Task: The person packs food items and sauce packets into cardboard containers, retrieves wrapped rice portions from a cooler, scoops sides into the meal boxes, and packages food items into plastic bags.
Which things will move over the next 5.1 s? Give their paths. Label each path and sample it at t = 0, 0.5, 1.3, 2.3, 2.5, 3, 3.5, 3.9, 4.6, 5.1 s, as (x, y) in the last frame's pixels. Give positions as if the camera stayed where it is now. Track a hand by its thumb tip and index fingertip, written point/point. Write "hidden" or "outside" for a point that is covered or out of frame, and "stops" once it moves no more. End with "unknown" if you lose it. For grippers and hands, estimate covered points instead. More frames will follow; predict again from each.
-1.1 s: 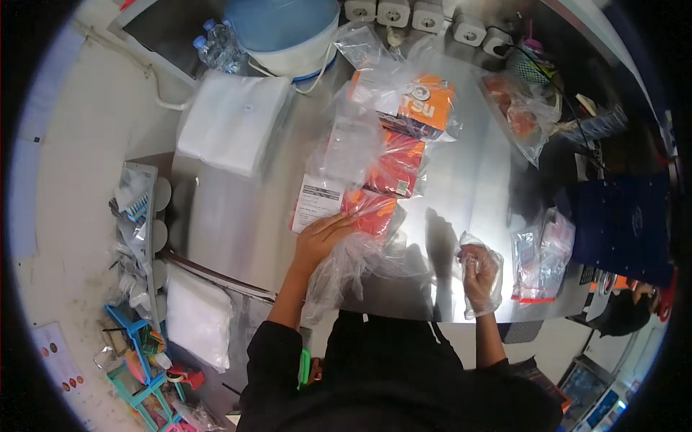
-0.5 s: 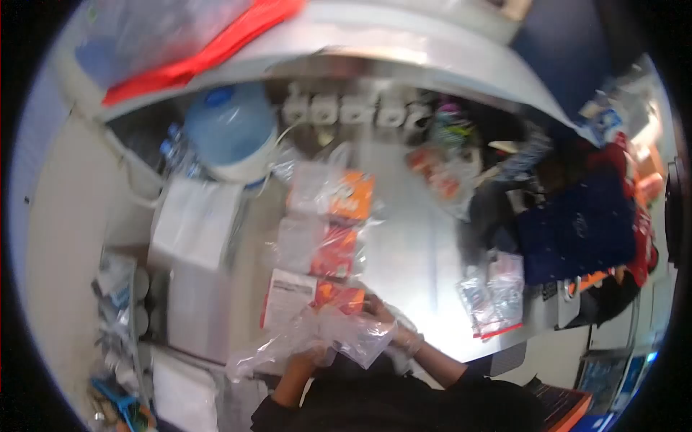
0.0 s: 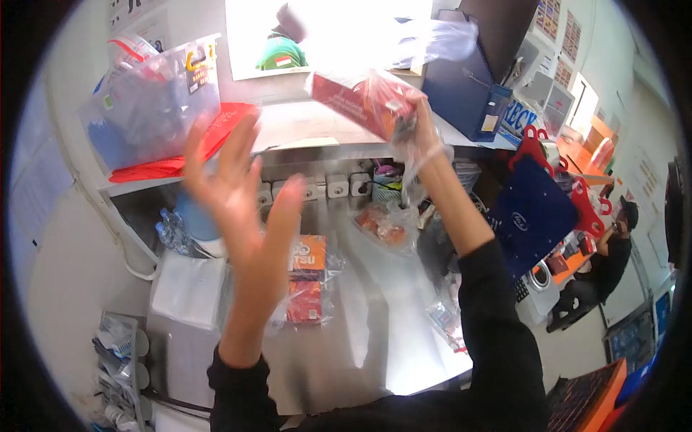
left hand: (304, 180)/(202, 124) (161, 396)/(139, 394) unknown
right hand: (407, 92)/(395, 92) (396, 80)/(395, 87) unknown

